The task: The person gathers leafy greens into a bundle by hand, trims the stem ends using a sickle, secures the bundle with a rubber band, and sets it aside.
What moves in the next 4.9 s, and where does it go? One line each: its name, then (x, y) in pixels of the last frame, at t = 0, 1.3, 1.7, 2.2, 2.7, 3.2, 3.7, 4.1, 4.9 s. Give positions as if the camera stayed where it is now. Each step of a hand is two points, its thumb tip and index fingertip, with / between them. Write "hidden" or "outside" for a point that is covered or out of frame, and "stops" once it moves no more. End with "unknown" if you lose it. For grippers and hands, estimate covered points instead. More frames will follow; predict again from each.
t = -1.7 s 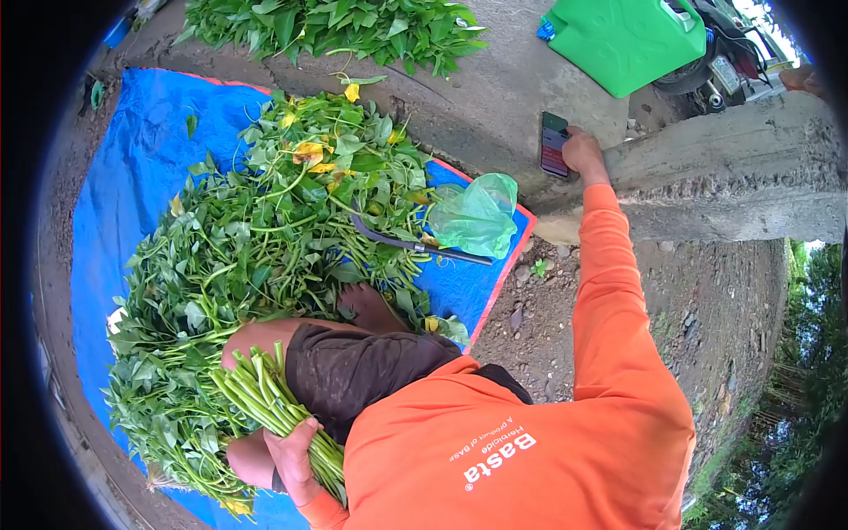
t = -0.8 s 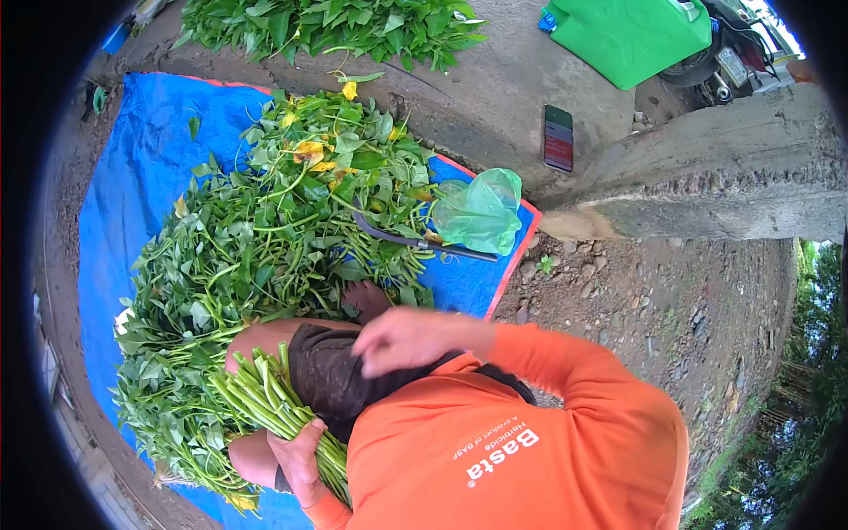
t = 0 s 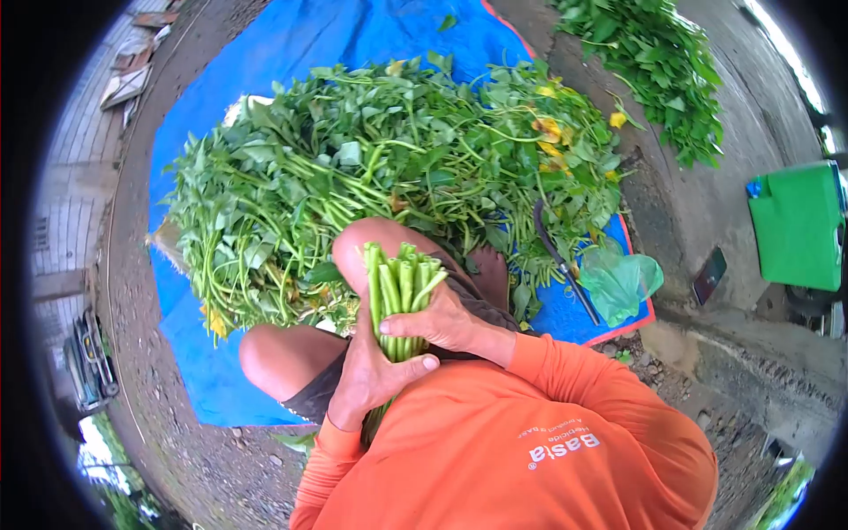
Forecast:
bundle of leafy green stems: (398, 331) (445, 345) (431, 340) (392, 354) (403, 362) (406, 334) (405, 331) (404, 331) (354, 368)
orange rubber band: hidden (473, 261) (434, 345) (419, 300) (426, 334) (415, 311) (420, 308) (421, 306) (371, 320)
left hand: (434, 359)/(393, 295) (446, 288)/(434, 296) (444, 316)/(423, 323) (350, 285)/(393, 305) (371, 357)/(366, 306) (419, 357)/(388, 327) (420, 355)/(389, 324) (418, 353)/(389, 317) (377, 371)/(388, 324)
right hand: (385, 327)/(376, 290) (551, 288)/(508, 256) (453, 393)/(425, 361) (513, 263)/(459, 296) (424, 294)/(406, 315) (452, 286)/(435, 272) (444, 278)/(442, 257) (449, 289)/(444, 272) (367, 292)/(368, 292)

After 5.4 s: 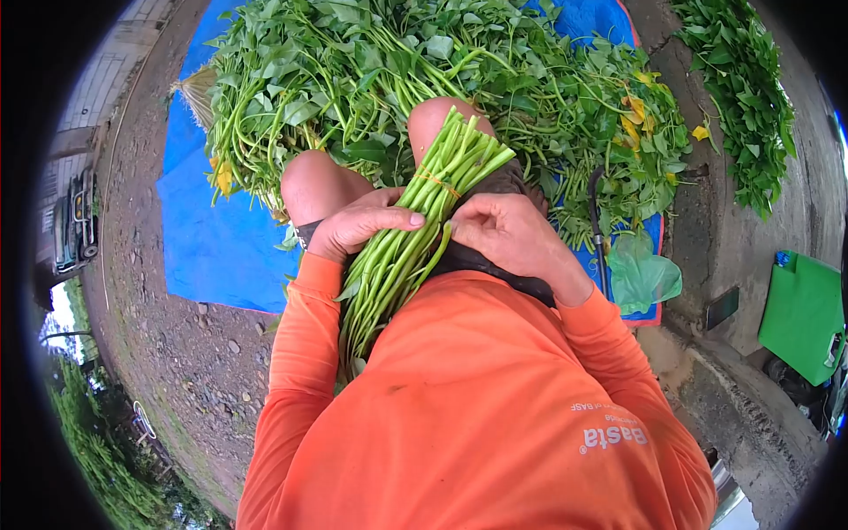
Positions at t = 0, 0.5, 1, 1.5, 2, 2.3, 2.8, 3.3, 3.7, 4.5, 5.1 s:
bundle of leafy green stems: (404, 245) (402, 246) (402, 247) (405, 233) (323, 279) (345, 250) (401, 256) (426, 247) (439, 230) (357, 231) (175, 52)
orange rubber band: (443, 185) (444, 186) (435, 175) (425, 178) (340, 260) (351, 219) (422, 235) (444, 228) (427, 220) (376, 196) (258, 64)
left hand: (421, 219)/(432, 201) (435, 220)/(428, 192) (435, 233)/(419, 197) (431, 228)/(403, 202) (340, 301)/(372, 246) (369, 260)/(380, 188) (437, 279)/(448, 239) (450, 267)/(460, 229) (480, 227)/(460, 179) (364, 179)/(397, 153) unknown
right hand: (459, 230)/(458, 228) (451, 221)/(448, 237) (458, 189)/(461, 180) (442, 198)/(443, 196) (359, 256)/(331, 180) (351, 177)/(349, 143) (466, 173)/(428, 157) (495, 158)/(489, 144) (526, 208)/(528, 172) (325, 138)/(326, 107) unknown

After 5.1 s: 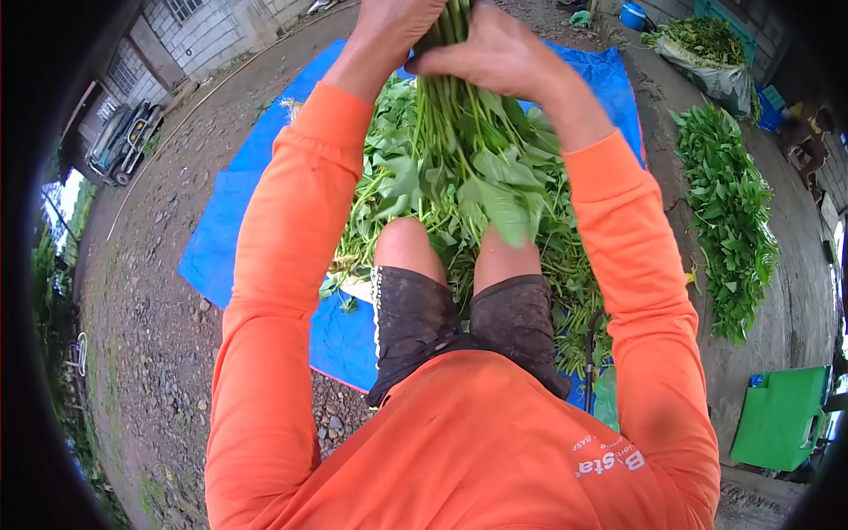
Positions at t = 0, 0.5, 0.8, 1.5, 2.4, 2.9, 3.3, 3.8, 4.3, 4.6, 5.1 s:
bundle of leafy green stems: (457, 113) (458, 35) (485, 41) (468, 91) (462, 105) (539, 84) (548, 94) (549, 101) (553, 102) (535, 94) (493, 74)
orange rubber band: (488, 153) (493, 38) outside (484, 31) (454, 51) (521, 39) (523, 62) (534, 74) (541, 79) (516, 71) (532, 60)
left hand: outside outside outside outside/(487, 7) (429, 4)/(468, 26) outside outside (478, 5)/outside (486, 3)/outside outside outside/(503, 0)
right hand: (428, 64)/(437, 13) (419, 49)/outside (454, 66)/(484, 18) outside (469, 25)/outside (521, 90)/(550, 12) (529, 108)/(552, 31) (539, 124)/(554, 44) (546, 123)/(557, 48) (528, 118)/(541, 42) (489, 86)/(564, 13)

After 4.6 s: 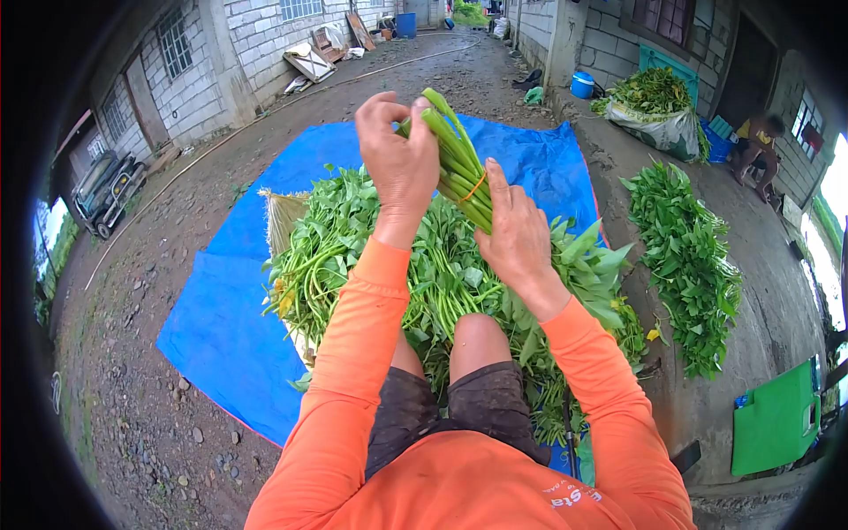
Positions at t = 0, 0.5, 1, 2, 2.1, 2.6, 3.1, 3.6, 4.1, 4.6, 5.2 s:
bundle of leafy green stems: (490, 212) (454, 202) (515, 224) (692, 250) (711, 219) hidden hidden hidden hidden hidden hidden
orange rubber band: (474, 188) (487, 179) (501, 169) (750, 191) hidden hidden hidden hidden hidden hidden hidden
left hand: (414, 102)/(396, 104) (460, 124)/(462, 127) (514, 130)/(504, 129) (611, 263)/(590, 220) (562, 273)/(543, 241) (571, 409)/(575, 387) (432, 269)/(426, 230) (369, 296)/(359, 282) (365, 288)/(354, 275) (366, 287)/(355, 275) (380, 289)/(370, 274)
right hand: (486, 229)/(494, 161) (451, 213)/(514, 128) (494, 239)/(527, 193) (668, 258)/(723, 239) (721, 211)/(744, 209) (580, 364)/(580, 361) (547, 269)/(556, 261) (444, 322)/(472, 292) (452, 316)/(455, 313) (481, 289)/(486, 290) (442, 325)/(472, 293)

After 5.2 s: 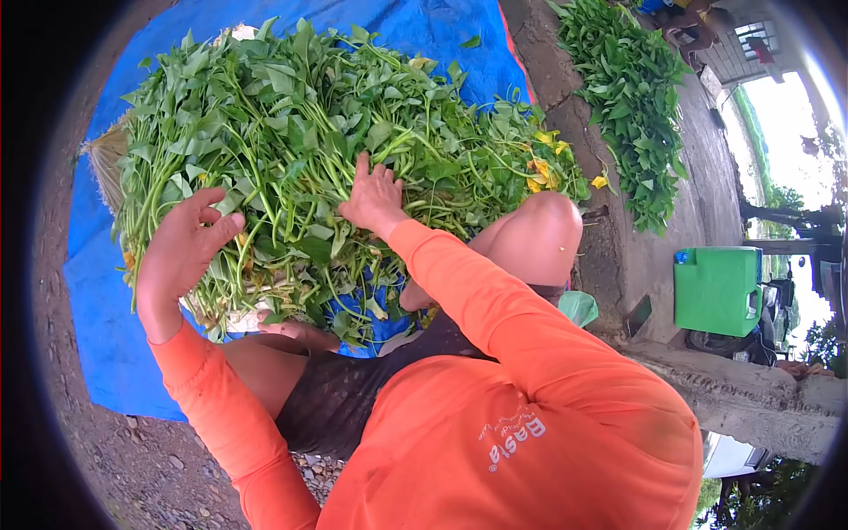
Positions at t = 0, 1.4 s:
single leafy green stem: (394, 146) (426, 52)
right hand: (341, 211)/(371, 152) (456, 89)/(438, 98)

